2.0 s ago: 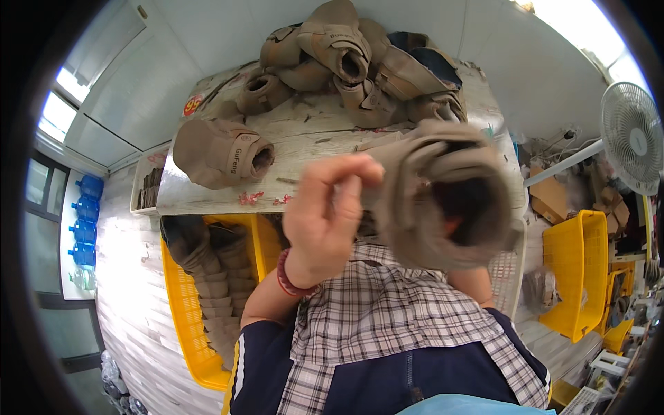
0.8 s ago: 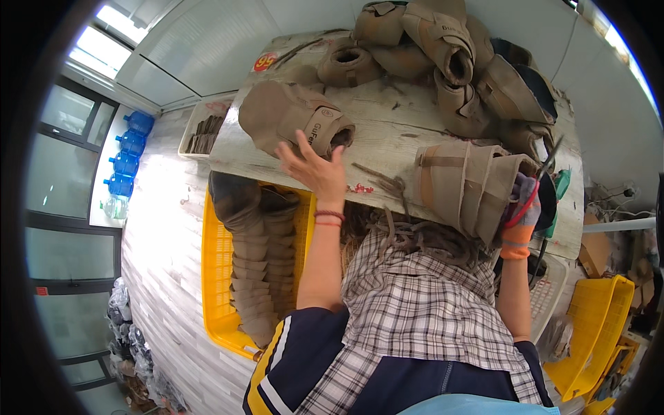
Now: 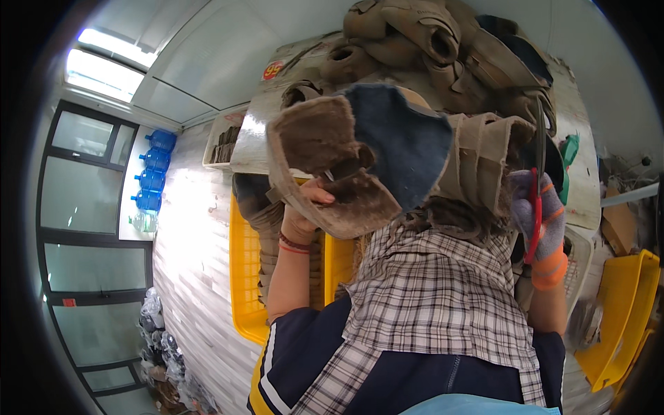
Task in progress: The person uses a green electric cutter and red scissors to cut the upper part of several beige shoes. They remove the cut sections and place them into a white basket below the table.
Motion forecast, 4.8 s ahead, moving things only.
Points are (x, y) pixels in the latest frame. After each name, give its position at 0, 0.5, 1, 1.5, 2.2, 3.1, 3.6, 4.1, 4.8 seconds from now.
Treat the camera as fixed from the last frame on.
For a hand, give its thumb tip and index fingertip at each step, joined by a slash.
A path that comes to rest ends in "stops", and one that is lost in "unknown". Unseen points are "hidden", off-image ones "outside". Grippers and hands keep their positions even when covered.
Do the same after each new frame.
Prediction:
red-handled scissors: (537, 187) (493, 203) (578, 224) (549, 171) (561, 196) (501, 173) (488, 138) (487, 139) (615, 246)
beige shoe upper: (358, 161) (447, 164) (577, 201) (527, 169) (535, 171) hidden hidden hidden (524, 155)
beige shoe upper: (301, 96) (301, 96) (301, 96) (301, 96) (301, 96) (405, 141) (429, 156) (428, 158) (561, 227)
left hand: (328, 195)/(336, 185) (377, 185)/(384, 168) (399, 128)/(404, 128) (445, 128)/(454, 127) (299, 128)/(287, 118) (314, 160)/(333, 146) (348, 147)/(371, 139) (346, 148)/(368, 141) (457, 145)/(457, 125)
right hand: (511, 201)/(516, 178) (461, 224)/(472, 183) (560, 200)/(574, 190) (520, 178)/(522, 160) (552, 197)/(545, 184) (506, 188)/(522, 159) (510, 141)/(514, 124) (502, 150)/(511, 126) (587, 222)/(598, 207)

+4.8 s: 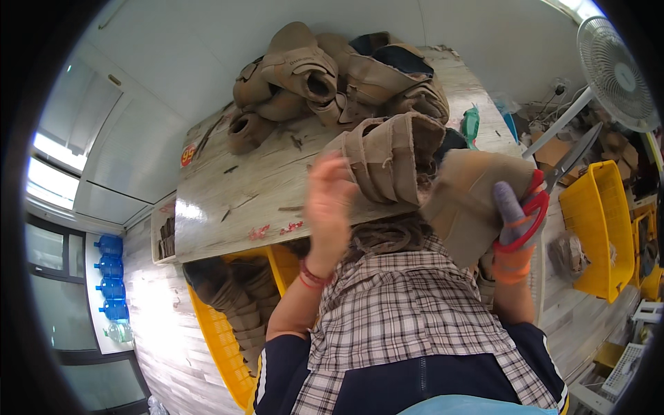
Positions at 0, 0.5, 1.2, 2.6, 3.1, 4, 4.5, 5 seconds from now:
red-handled scissors: (542, 189) (466, 129) (552, 159) (465, 146) (465, 153) (432, 260) (412, 258) (486, 228)
nested stack of beige shoe uppers: (384, 158) (389, 163) (359, 181) (364, 164) stops
beige shoe upper: (477, 202) (457, 161) (491, 169) (431, 173) (420, 157) stops
beige shoe upper: (249, 132) (249, 132) (249, 132) (249, 132) (207, 161) (378, 264) (378, 261) (386, 252)
left hand: (346, 179)/(342, 160) (328, 160)/(343, 155) (299, 203)/(308, 185) (234, 155)/(225, 148) (164, 200)/(162, 191) (320, 277)/(330, 265) (320, 272)/(332, 261) (358, 276)/(357, 255)
right hand: (500, 185)/(508, 165) (437, 146)/(437, 126) (508, 149)/(498, 130) (464, 150)/(440, 155) (441, 171)/(439, 148) (447, 276)/(455, 246) (426, 264)/(427, 244) (472, 261)/(462, 223)

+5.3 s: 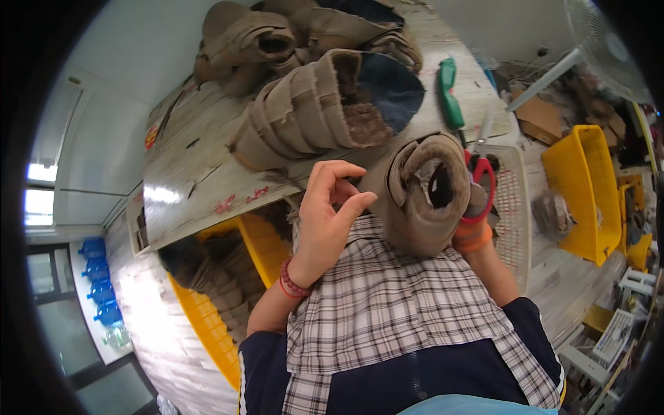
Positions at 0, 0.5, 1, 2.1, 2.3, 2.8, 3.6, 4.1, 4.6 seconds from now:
red-handled scissors: (476, 166) (468, 150) (475, 159) (495, 169) (491, 168) (483, 174) (478, 175) (503, 182) (495, 190)
beige shoe upper: (420, 195) (439, 199) (441, 209) (457, 220) (457, 219) (447, 215) stops
left hand: (372, 195)/(363, 176) (408, 187)/(415, 158) (426, 185)/(443, 163) (443, 193)/(461, 179) (447, 193)/(454, 183) (440, 182)/(439, 184) (446, 195)/(437, 176) (425, 190)/(432, 186) (424, 190)/(432, 185)
right hand: (466, 184)/(440, 158) (459, 186)/(442, 165) (455, 192)/(452, 178) (477, 187)/(485, 175) (473, 189)/(483, 174) (473, 190)/(485, 172) (477, 197)/(487, 185) (508, 199)/(518, 181) (506, 200)/(510, 182)

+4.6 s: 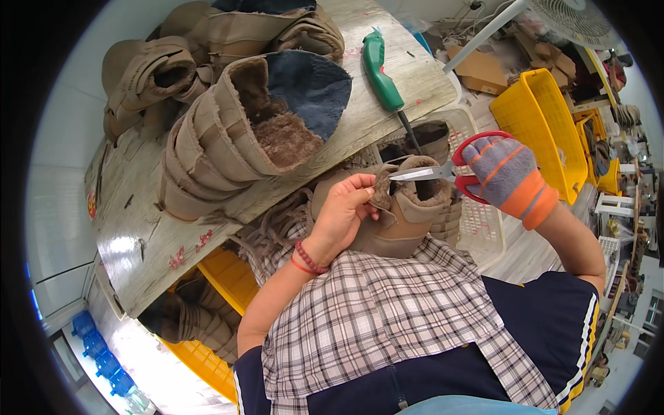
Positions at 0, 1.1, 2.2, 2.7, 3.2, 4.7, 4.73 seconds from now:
red-handled scissors: (450, 171) (479, 168) (312, 84) (322, 119) (393, 122) (382, 232) (396, 233)
nested stack of beige shoe uppers: (228, 135) (228, 135) (233, 164) (222, 187) (212, 182) stops
beige shoe upper: (399, 207) (396, 203) (296, 127) (287, 149) (302, 118) stops
beige shoe upper: (147, 75) (147, 75) (147, 75) (147, 75) (54, 183) (346, 193) (348, 193)
left hand: (372, 189)/(379, 181) (337, 168)/(340, 161) (175, 216)/(182, 185) (138, 105)/(107, 99) (52, 255)/(54, 220) (303, 240)/(305, 199) (294, 224)/(299, 189)
right hand: (465, 179)/(466, 159) (440, 198)/(425, 162) (306, 111)/(285, 117) (315, 136)/(296, 131) (385, 134)/(356, 126) (352, 261)/(342, 207) (358, 247)/(351, 194)

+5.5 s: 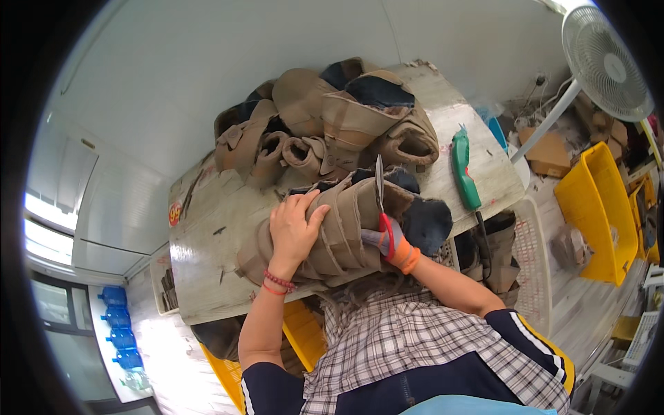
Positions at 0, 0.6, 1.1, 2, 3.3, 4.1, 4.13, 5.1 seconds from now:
red-handled scissors: (383, 213) (442, 168) (422, 150) (467, 161) (409, 208) (484, 206) (493, 206) (492, 173)
nested stack of beige shoe uppers: (327, 233) (344, 236) (344, 236) (344, 236) (315, 232) (323, 226) stops
beige shoe upper: (386, 216) (381, 232) (381, 232) (381, 232) hidden hidden hidden hidden
beige shoe upper: (410, 142) (404, 137) (403, 140) (411, 139) (393, 227) (428, 247) stops
beige shoe upper: (365, 111) (365, 111) (365, 111) (365, 111) (365, 111) (373, 109) (388, 113) (422, 167)
left hand: (324, 207)/(317, 192) (383, 150)/(364, 145) (379, 146)/(365, 145) (365, 156)/(372, 155) (366, 213)/(373, 159) (362, 105)/(358, 108) (375, 106)/(369, 105) (426, 203)/(440, 198)
right hand: (362, 227)/(357, 212) (442, 180)/(455, 167) (435, 161)/(444, 158) (456, 179)/(477, 164) (378, 239)/(377, 208) (477, 206)/(461, 201) (482, 200)/(468, 195) (496, 201)/(520, 176)

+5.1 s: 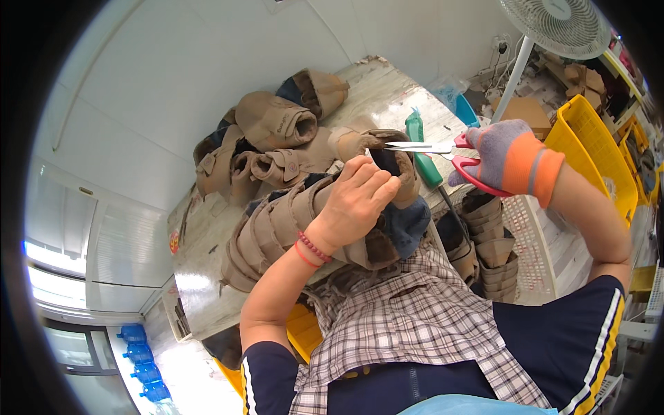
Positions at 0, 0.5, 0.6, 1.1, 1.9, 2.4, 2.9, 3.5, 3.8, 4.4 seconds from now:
red-handled scissors: (448, 148) (454, 155) (454, 155) (462, 157) (450, 158) (499, 145) (462, 198) (380, 163) (413, 178) (438, 180)
nested stack of beige shoe uppers: (290, 228) (290, 228) (290, 228) (290, 228) (290, 228) (290, 228) (290, 228) (297, 232) (318, 227) (307, 236)
beige shoe upper: (376, 158) (378, 154) (378, 154) (380, 154) (380, 155) (395, 131) (426, 203) (374, 188) (405, 193) (397, 197)
beige shoe upper: (216, 168) (216, 168) (216, 168) (216, 168) (216, 168) (216, 168) (216, 168) (216, 168) (216, 168) (190, 161)
left hand: (386, 189)/(397, 182) (400, 201)/(408, 190) (401, 201)/(408, 190) (395, 200)/(405, 189) (393, 200)/(403, 189) (350, 131)/(347, 121) (386, 189)/(389, 182) (328, 190)/(317, 174) (239, 179)/(234, 169) (182, 200)/(173, 197)
right hand: (455, 174)/(478, 145) (446, 174)/(491, 173) (445, 172)/(488, 173) (456, 177)/(484, 171) (444, 172)/(477, 174) (487, 146)/(477, 141) (426, 211)/(439, 181) (358, 190)/(355, 173) (406, 190)/(398, 185) (432, 189)/(421, 186)

